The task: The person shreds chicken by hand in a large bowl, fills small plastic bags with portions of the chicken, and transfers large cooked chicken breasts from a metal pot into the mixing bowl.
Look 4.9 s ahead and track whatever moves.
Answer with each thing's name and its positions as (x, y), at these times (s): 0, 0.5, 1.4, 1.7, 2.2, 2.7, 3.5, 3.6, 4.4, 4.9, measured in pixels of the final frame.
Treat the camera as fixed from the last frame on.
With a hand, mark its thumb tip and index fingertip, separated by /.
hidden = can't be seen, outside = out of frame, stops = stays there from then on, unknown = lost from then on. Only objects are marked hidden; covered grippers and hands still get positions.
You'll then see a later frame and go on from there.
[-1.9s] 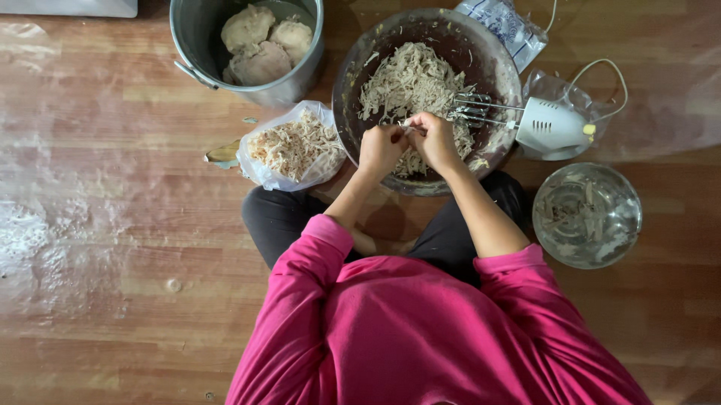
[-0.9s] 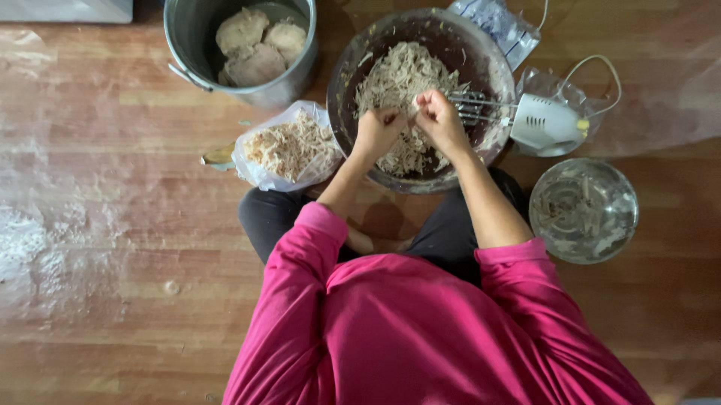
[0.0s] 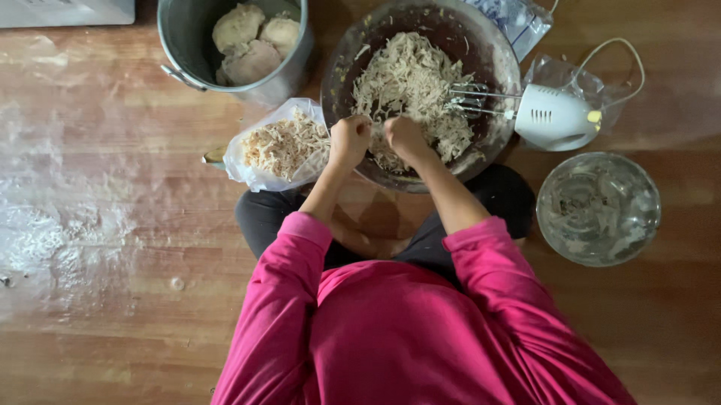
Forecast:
small piece of chicken: (380, 127) (413, 128) hidden hidden hidden hidden hidden hidden hidden hidden
chunk of cooked chicken: hidden hidden hidden hidden (404, 140) (390, 135) (415, 132) (421, 130) (404, 136) (406, 120)
left hand: (367, 129)/(371, 125) (410, 134)/(411, 127) (396, 149)/(394, 141) (393, 150)/(393, 140) (385, 150)/(384, 136) (384, 149)/(383, 135) (414, 136)/(415, 125) (417, 133)/(420, 130) (397, 148)/(396, 130) (395, 127)/(390, 118)
right hand: (393, 135)/(394, 143) (414, 136)/(416, 133) (419, 155)/(415, 155) (443, 155)/(450, 141) (409, 142)/(412, 146) (399, 138)/(404, 128) (412, 138)/(416, 123) (410, 140)/(415, 128) (412, 144)/(409, 142) (418, 134)/(425, 123)

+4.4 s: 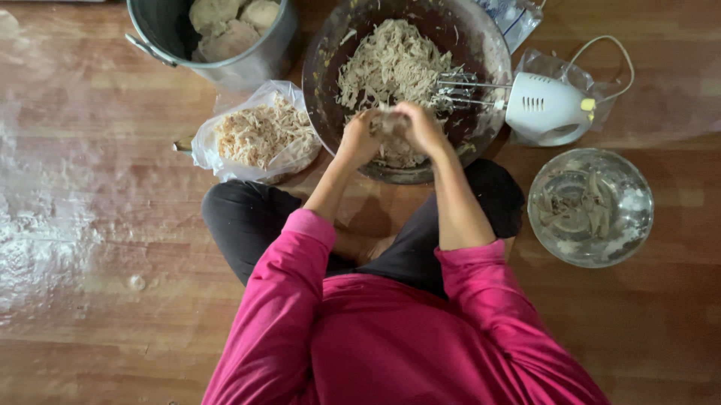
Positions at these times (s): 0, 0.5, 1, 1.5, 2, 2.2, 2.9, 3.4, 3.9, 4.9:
chunk of cooked chicken: (388, 117) (389, 97) (412, 104) (396, 103) (373, 108) (366, 109) (394, 102) (393, 108) (398, 103) hidden
left hand: (380, 130)/(379, 112) (377, 105)/(372, 96) (369, 111)/(367, 94) (390, 117)/(392, 110) (371, 116)/(361, 121) (368, 118)/(359, 121) (394, 115)/(386, 112) (377, 115)/(379, 119) (389, 106)/(384, 117) (388, 123)/(380, 126)
right hand: (396, 126)/(392, 124) (402, 112)/(410, 101) (403, 112)/(407, 113) (405, 114)/(399, 104) (399, 151)/(397, 146) (398, 142)/(397, 148) (396, 106)/(402, 114) (401, 109)/(401, 100) (398, 110)/(396, 107) (417, 131)/(415, 128)

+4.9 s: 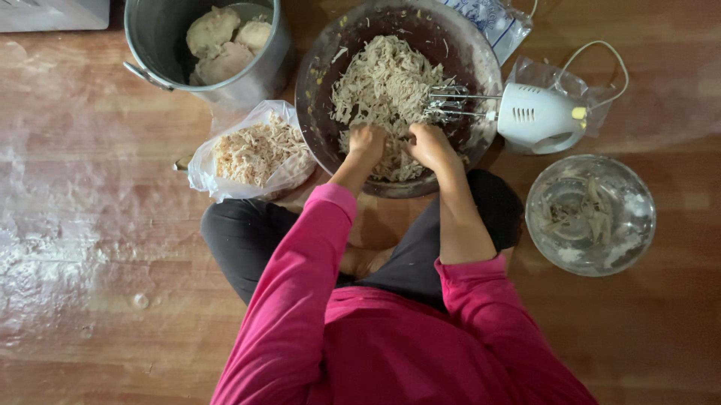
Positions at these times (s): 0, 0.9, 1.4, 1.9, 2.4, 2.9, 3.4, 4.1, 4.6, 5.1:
left hand: (383, 138)/(375, 140) (396, 127)/(397, 106) (376, 139)/(369, 123) (355, 143)/(353, 138) (355, 147)/(355, 134) (350, 144)/(348, 128) (347, 136)/(346, 120) (346, 133)/(344, 117) (332, 126)/(315, 102) (331, 125)/(319, 103)
right hand: (410, 146)/(409, 143) (398, 124)/(400, 122) (391, 174)/(393, 163) (384, 132)/(401, 136) (374, 96)/(383, 85) (325, 109)/(343, 100) (385, 103)/(389, 79) (384, 114)/(376, 101) (348, 124)/(346, 124) (342, 103)/(352, 106)

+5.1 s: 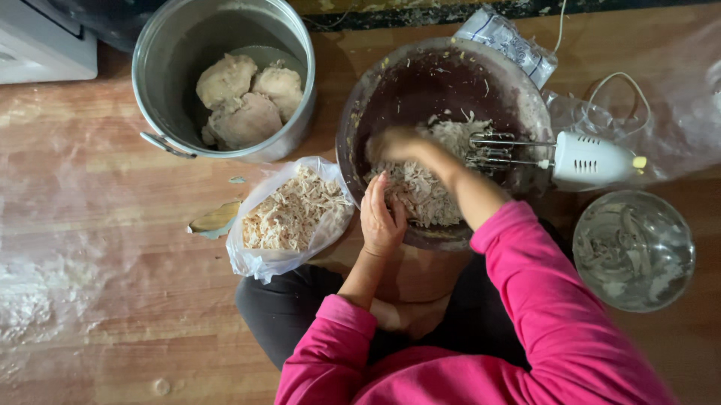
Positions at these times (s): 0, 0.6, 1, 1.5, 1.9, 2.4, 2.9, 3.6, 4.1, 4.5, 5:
clear plastic bag of shredded chicken: (292, 216) (292, 216) (292, 216) (294, 218) (293, 215) (295, 206) (285, 220) (277, 228) (293, 211) (283, 220) (277, 223)
handful of shredded chicken: hidden (407, 180) (421, 150) (430, 150) (427, 143) (413, 133) (281, 207) (296, 208) hidden hidden hidden
left hand: (393, 196)/(384, 176) (395, 199)/(383, 178) (353, 225)/(351, 211) (279, 249)/(268, 245) (263, 257)/(249, 251) (274, 256)/(243, 216) (265, 249)/(225, 218) (226, 275)/(166, 255) (248, 269)/(207, 245) (226, 274)/(186, 253) (248, 285)/(231, 271)
right hand: (377, 155)/(383, 154) (402, 191)/(390, 154) (427, 160)/(427, 135) (428, 148)/(434, 124) (430, 141)/(434, 121) (422, 120)/(422, 107) (276, 213)/(285, 177) (297, 204)/(303, 194) (260, 251)/(260, 248) (293, 203)/(300, 211) (296, 212)/(281, 217)

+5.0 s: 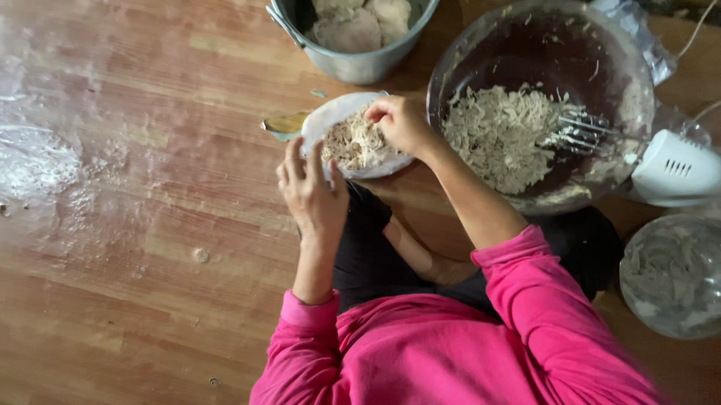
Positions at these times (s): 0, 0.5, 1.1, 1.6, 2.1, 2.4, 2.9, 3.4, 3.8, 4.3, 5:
clear plastic bag of shredded chicken: (356, 136) (349, 124) (360, 131) (365, 120) (366, 136) (365, 132) (367, 139) (351, 128) (359, 129) stops
handful of shredded chicken: hidden hidden hidden hidden (504, 118) (516, 99) (528, 107) (528, 113) (525, 90) (365, 105) (354, 125)
left hand: (335, 167)/(324, 149) (373, 161)/(366, 168) (380, 152)/(367, 154) (376, 126)/(365, 92) (430, 177)/(430, 141) (414, 169)/(389, 151) (353, 154)/(353, 141) (384, 138)/(373, 139) (401, 145)/(380, 144) (333, 160)/(316, 129) (325, 171)/(300, 134)
right hand: (382, 127)/(367, 128) (396, 144)/(401, 155) (401, 159)/(402, 162) (470, 123)/(509, 85) (484, 114)/(492, 107) (515, 108)/(515, 89) (530, 106)/(535, 99) (525, 119)/(532, 101) (526, 103)/(527, 73) (360, 106)/(358, 91) (372, 118)/(377, 121)

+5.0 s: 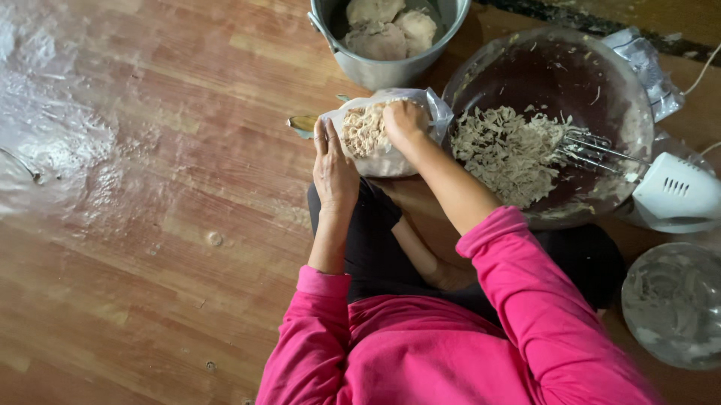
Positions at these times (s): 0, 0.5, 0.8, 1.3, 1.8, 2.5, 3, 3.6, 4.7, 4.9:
left hand: (344, 160)/(326, 122) (370, 147)/(369, 128) (459, 185)/(442, 188) (462, 190)/(454, 196) stops
right hand: (392, 119)/(396, 122) (426, 129)/(414, 125) (527, 121)/(538, 105) (495, 150)/(489, 150) (467, 154)/(467, 159) (468, 148)/(473, 150) (473, 113)/(491, 109) (481, 181)/(502, 153) (517, 150)/(516, 155) (486, 163)/(475, 161)

